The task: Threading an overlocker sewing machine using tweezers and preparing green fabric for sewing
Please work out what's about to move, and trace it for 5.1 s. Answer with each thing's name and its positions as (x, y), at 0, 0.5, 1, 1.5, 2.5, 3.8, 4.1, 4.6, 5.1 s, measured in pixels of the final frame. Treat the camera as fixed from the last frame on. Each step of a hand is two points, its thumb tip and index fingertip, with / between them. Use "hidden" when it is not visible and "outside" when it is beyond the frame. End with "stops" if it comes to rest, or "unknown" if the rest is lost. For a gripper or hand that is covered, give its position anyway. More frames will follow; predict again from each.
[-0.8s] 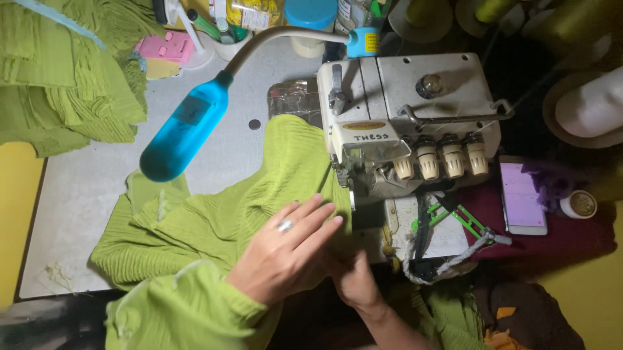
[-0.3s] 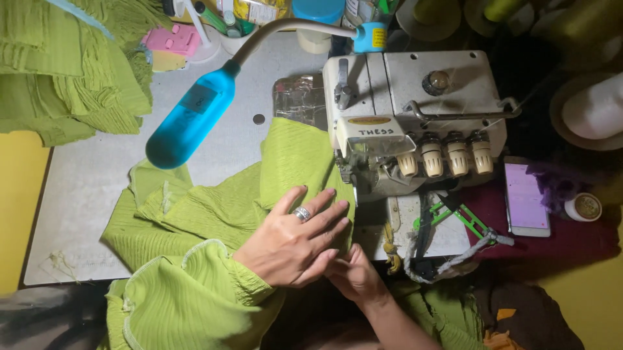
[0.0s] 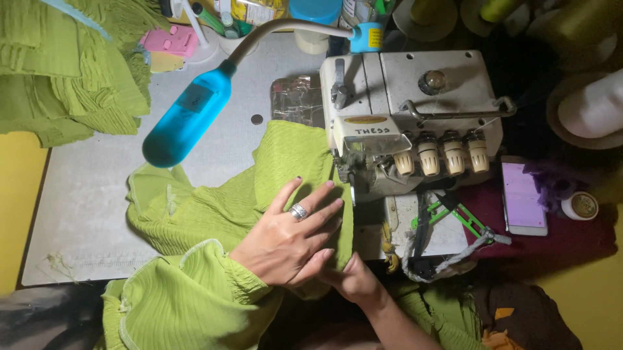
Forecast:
green ribbed fabric garment: (234, 214) (234, 212) (230, 217) (232, 223) (230, 201) (233, 200) (234, 201) (235, 201) (229, 200)
left hand: (332, 253)/(331, 235) (329, 252)/(335, 224) (328, 252)/(328, 230) (330, 256)/(327, 233) (331, 256)/(344, 221) (329, 245)/(346, 213) (330, 244)/(343, 213) (329, 245)/(344, 216) (329, 228)/(348, 198)
right hand: (316, 264)/(310, 253) (308, 266)/(302, 251) (306, 270)/(301, 249) (308, 275)/(302, 255) (318, 250)/(318, 242) (321, 246)/(315, 247) (324, 247)/(318, 229) (322, 246)/(326, 249) (328, 224)/(322, 235)

